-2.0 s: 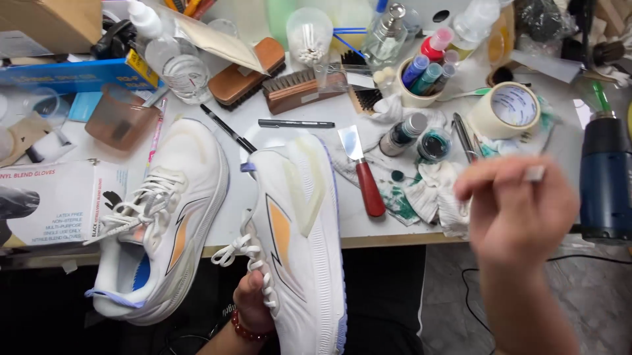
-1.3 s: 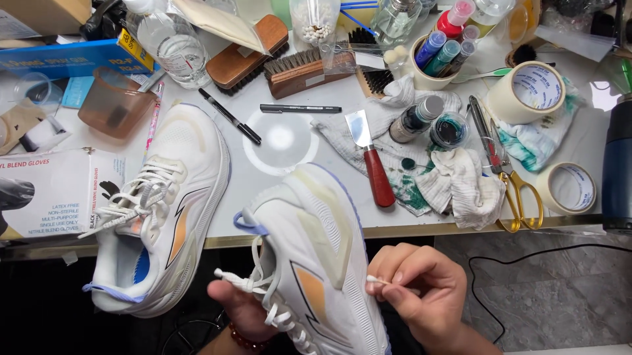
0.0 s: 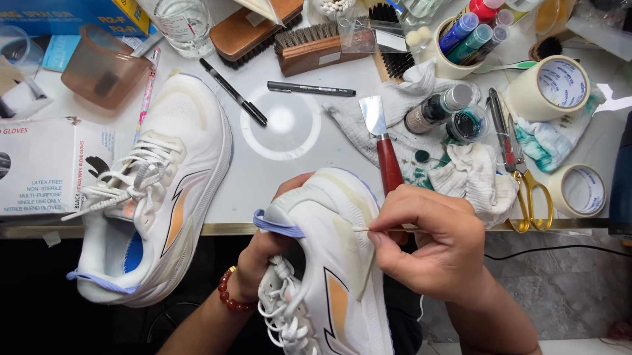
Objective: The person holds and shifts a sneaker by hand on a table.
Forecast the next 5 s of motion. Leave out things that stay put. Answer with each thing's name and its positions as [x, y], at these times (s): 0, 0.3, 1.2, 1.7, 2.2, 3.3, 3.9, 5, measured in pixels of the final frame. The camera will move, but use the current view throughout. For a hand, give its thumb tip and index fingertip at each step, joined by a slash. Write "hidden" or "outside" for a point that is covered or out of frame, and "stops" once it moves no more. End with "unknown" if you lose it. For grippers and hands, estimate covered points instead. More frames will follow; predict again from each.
white sneaker with orange stripe: [331, 278] [331, 275] [325, 262] [324, 261] [324, 263] [321, 259] [321, 261] [325, 273]
cotton swab: [373, 230] [369, 233] [348, 217] [347, 215] [343, 210] [347, 215] [351, 223] [351, 241]
left hand: [280, 230]/[316, 180] [284, 233]/[308, 164] [282, 226]/[316, 165] [281, 228]/[317, 165] [279, 228]/[311, 163] [275, 223]/[307, 159] [269, 227]/[309, 161] [263, 253]/[310, 173]
right hand: [374, 235]/[376, 225] [372, 236]/[377, 225] [360, 224]/[356, 211] [360, 224]/[355, 212] [358, 221]/[354, 207] [360, 222]/[358, 210] [361, 225]/[360, 212] [360, 242]/[354, 227]

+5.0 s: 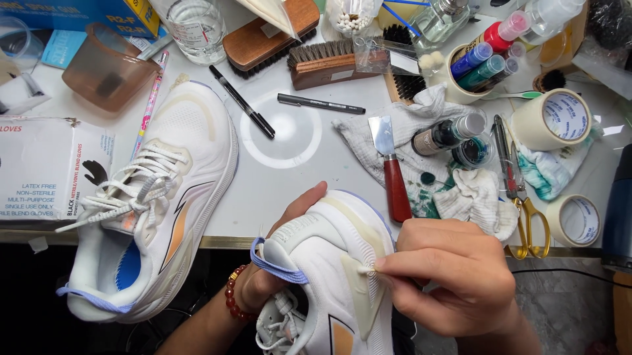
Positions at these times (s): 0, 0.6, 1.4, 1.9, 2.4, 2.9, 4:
white sneaker with orange stripe: [336, 296] [347, 319] [340, 322] [333, 309] [324, 297] [322, 294] [313, 292]
cotton swab: [371, 269] [380, 293] [378, 312] [373, 304] [362, 280] [361, 277] [354, 279]
left hand: [276, 275]/[320, 188] [298, 300]/[329, 197] [283, 305]/[320, 199] [283, 289]/[314, 192] [285, 269]/[308, 186] [281, 264]/[307, 184] [282, 233]/[314, 190]
right hand: [379, 269]/[377, 256] [401, 304]/[397, 290] [400, 319]/[395, 311] [391, 311]/[389, 302] [376, 290]/[376, 278] [373, 287]/[374, 275] [366, 283]/[364, 271]

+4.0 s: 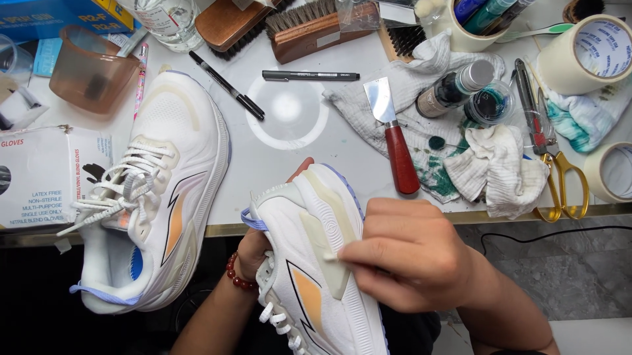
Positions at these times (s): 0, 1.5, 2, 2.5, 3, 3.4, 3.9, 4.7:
cotton swab: [336, 256] [348, 264] [358, 264] [358, 264] [359, 259] [348, 291] [354, 289] [355, 266]
left hand: [270, 214]/[310, 167] [257, 223]/[309, 167] unknown
right hand: [352, 260]/[343, 247] [362, 272]/[353, 258] [365, 271]/[364, 260] [368, 273]/[368, 259] [369, 266]/[368, 257] [362, 288]/[363, 275] [367, 284]/[366, 274] [362, 266]/[365, 255]

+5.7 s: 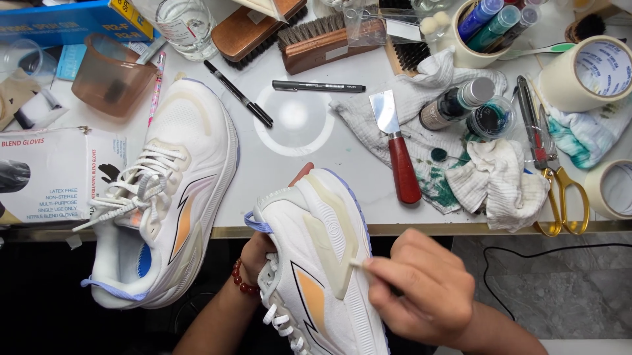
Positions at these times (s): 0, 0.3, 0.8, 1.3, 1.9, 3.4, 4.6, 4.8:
cotton swab: [360, 263] [363, 244] [363, 243] [358, 282] [356, 286] [352, 272] [358, 288] [363, 283]
right hand: [372, 260]/[372, 252] [374, 253]/[371, 242] [374, 252]/[372, 239] [370, 281]/[367, 268] [368, 285]/[362, 273] [368, 280]/[357, 260] [371, 301]/[365, 284] [374, 294]/[370, 279]

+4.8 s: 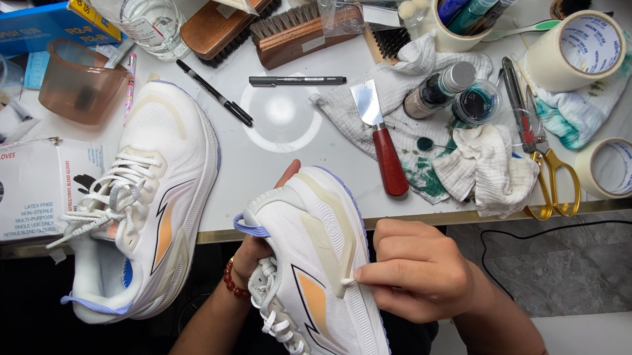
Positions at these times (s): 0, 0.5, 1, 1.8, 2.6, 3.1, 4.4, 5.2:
white sneaker with orange stripe: [312, 273] [310, 272] [308, 269] [304, 267] [303, 269] [298, 268] [303, 307] [304, 301]
cotton swab: [352, 281] [355, 277] [359, 255] [348, 262] [345, 245] [339, 258] [353, 306] [356, 301]
left hand: [262, 229]/[294, 166] [262, 225]/[295, 167] [266, 219]/[296, 166] [254, 246]/[278, 200] [251, 229]/[288, 168] [218, 248]/[272, 169] [272, 227]/[306, 206] [275, 227]/[296, 198]
right hand: [363, 291]/[358, 276] [364, 288]/[359, 276] [368, 264]/[367, 256] [364, 265]/[360, 252] [358, 253]/[356, 242] [350, 261]/[351, 252] [367, 315]/[368, 306] [365, 308]/[369, 300]

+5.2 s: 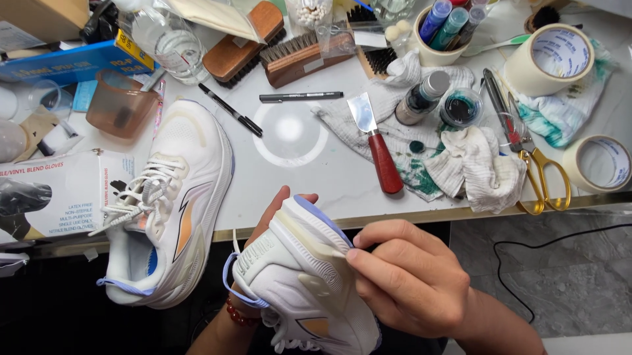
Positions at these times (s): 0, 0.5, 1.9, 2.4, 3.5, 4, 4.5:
white sneaker with orange stripe: [308, 286] [302, 286] [307, 284] [315, 287] [305, 302] [309, 306] [307, 301]
cotton swab: [344, 255] [336, 257] [345, 268] [349, 268] [334, 308] [331, 317] [328, 320]
left hand: [280, 217]/[299, 195] [275, 227]/[281, 195] [274, 226]/[277, 194] [296, 236]/[307, 204] [277, 307]/[317, 228] [315, 327]/[324, 239] [313, 310]/[317, 231]
right hand: [354, 266]/[352, 249] [350, 271]/[346, 250] [352, 269]/[351, 256] [358, 269]/[358, 256] [355, 317]/[339, 301] [347, 323]/[337, 304] [346, 318]/[331, 303]

